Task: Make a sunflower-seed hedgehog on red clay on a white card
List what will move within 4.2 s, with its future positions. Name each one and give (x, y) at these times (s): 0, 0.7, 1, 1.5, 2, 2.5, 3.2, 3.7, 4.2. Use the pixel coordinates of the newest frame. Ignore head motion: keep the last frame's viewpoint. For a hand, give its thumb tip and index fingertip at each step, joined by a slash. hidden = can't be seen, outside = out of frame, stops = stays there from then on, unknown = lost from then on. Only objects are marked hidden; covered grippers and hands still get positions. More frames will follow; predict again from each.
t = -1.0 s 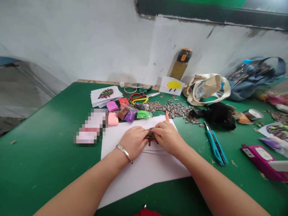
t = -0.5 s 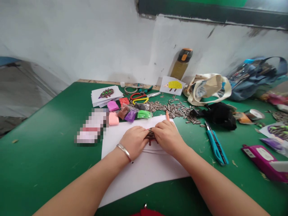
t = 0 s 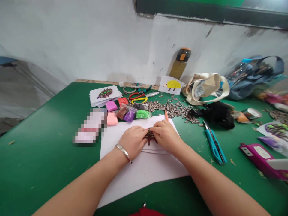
left hand: (147, 138)/(148, 140) (147, 139)/(148, 139) (147, 139)/(148, 140) (147, 138)/(148, 139) (147, 139)/(148, 140) (147, 139)/(148, 140) (147, 139)/(148, 140) (147, 139)/(148, 140) (144, 134)/(147, 133)
right hand: (154, 131)/(150, 134) (161, 130)/(153, 133) (168, 130)/(160, 132) (164, 131)/(158, 135) (162, 133)/(160, 135) (162, 132)/(160, 135) (159, 129)/(159, 134) (160, 127)/(160, 132) (161, 129)/(157, 133)

